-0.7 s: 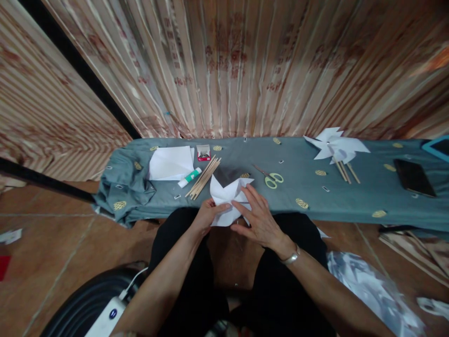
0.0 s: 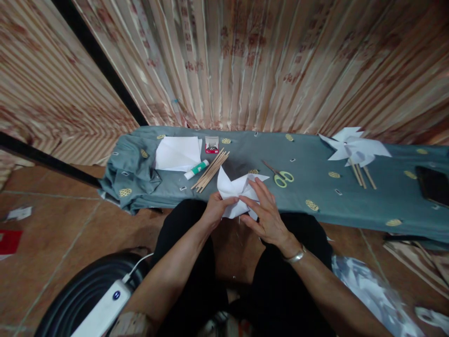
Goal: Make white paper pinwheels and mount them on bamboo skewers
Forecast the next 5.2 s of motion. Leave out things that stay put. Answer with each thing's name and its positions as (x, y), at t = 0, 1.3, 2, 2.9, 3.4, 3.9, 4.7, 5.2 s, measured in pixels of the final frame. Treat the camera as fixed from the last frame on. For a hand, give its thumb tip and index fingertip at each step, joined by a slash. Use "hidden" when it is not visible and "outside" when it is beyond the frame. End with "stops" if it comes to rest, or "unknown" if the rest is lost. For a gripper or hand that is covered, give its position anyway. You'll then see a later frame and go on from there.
right hand: (241, 215)/(238, 197) (245, 199)/(251, 184) (244, 201)/(245, 192) (244, 202)/(245, 196) (244, 201)/(246, 194) (244, 201)/(245, 195) (244, 200)/(246, 192) (253, 192)/(250, 188)

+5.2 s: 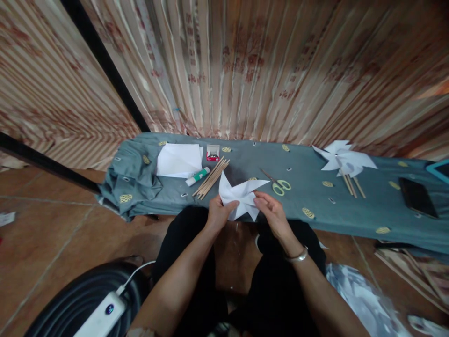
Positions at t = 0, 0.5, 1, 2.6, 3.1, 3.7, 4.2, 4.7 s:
white paper pinwheel: (239, 199) (234, 195) (219, 190) (213, 189) (215, 190) (239, 158) (228, 162) (230, 162)
left hand: (241, 202)/(237, 196) (233, 199)/(229, 193) (218, 194)/(216, 188) (212, 192)/(211, 189) (217, 192)/(212, 191) (241, 161)/(235, 161) (230, 164)/(225, 163) (231, 165)/(226, 163)
right hand: (255, 199)/(251, 195) (250, 192)/(251, 192) (217, 155)/(214, 158) unknown

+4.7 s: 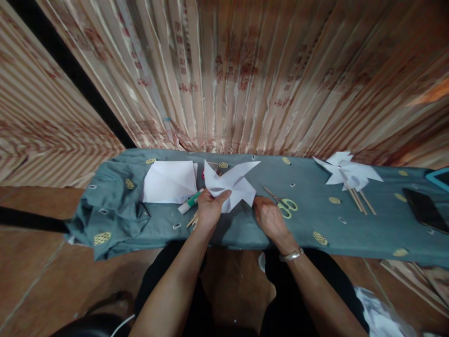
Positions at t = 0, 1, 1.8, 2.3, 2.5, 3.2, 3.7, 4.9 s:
white paper pinwheel: (231, 187) (248, 195) (250, 197) stops
left hand: (232, 191)/(226, 188) (245, 199)/(242, 194) (248, 203)/(247, 200) (249, 205)/(248, 200) (250, 205)/(249, 201) stops

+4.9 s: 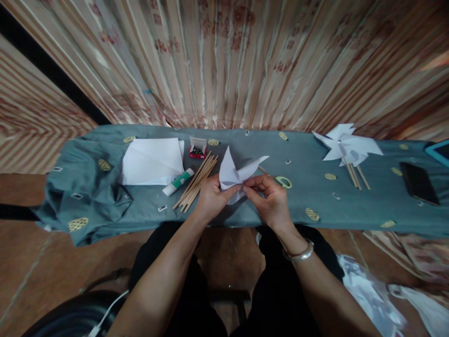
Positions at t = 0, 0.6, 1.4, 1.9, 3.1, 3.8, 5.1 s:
right hand: (244, 188)/(245, 187) (245, 188)/(245, 188) (252, 182)/(247, 181) (245, 189)/(246, 185) stops

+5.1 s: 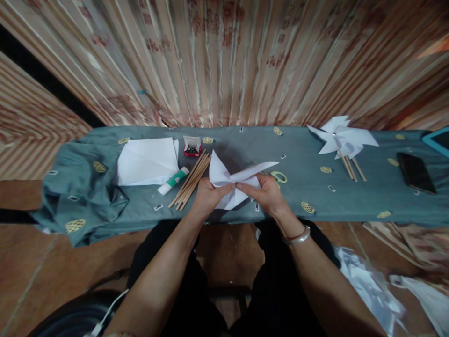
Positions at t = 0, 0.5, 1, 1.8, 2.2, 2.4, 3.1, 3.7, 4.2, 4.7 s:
white paper pinwheel: (234, 183) (233, 182) (238, 176) (240, 183) (236, 191) (241, 197) (246, 206) (251, 207) (250, 206) (251, 213)
bamboo skewer: hidden hidden hidden hidden (210, 176) (214, 187) (222, 193) (226, 194) (229, 196) (215, 197)
left hand: (237, 186)/(231, 182) (237, 188)/(233, 182) (231, 182)/(228, 173) (202, 171)/(207, 166) (218, 170)/(218, 164) (227, 173)/(223, 165) (239, 183)/(234, 175) (240, 189)/(239, 183) (242, 191)/(242, 187) (229, 177)/(223, 171)
right hand: (236, 185)/(236, 182) (236, 185)/(235, 182) (241, 179)/(242, 177) (246, 186)/(243, 183) (246, 191)/(240, 190) (251, 195)/(243, 194) (256, 205)/(253, 197) (260, 210)/(260, 197) (259, 207)/(259, 195) (258, 214)/(252, 203)

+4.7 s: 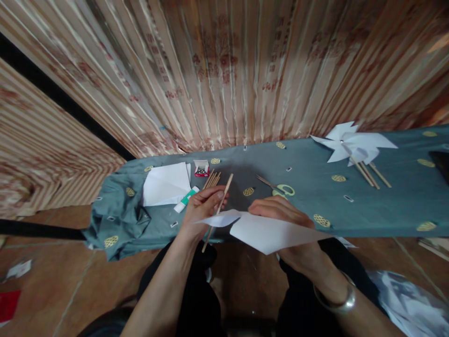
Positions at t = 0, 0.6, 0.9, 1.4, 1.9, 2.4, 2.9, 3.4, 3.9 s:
white paper pinwheel: (248, 226) (241, 224) (244, 220) stops
bamboo skewer: (217, 213) (226, 212) (228, 211) stops
left hand: (228, 194)/(224, 188) (238, 206)/(238, 199) (242, 207)/(242, 204) (241, 208)/(243, 207) (239, 212)/(242, 209) stops
right hand: (255, 226)/(248, 217) (254, 219)/(244, 215) (257, 217)/(249, 210) (259, 216)/(249, 207) stops

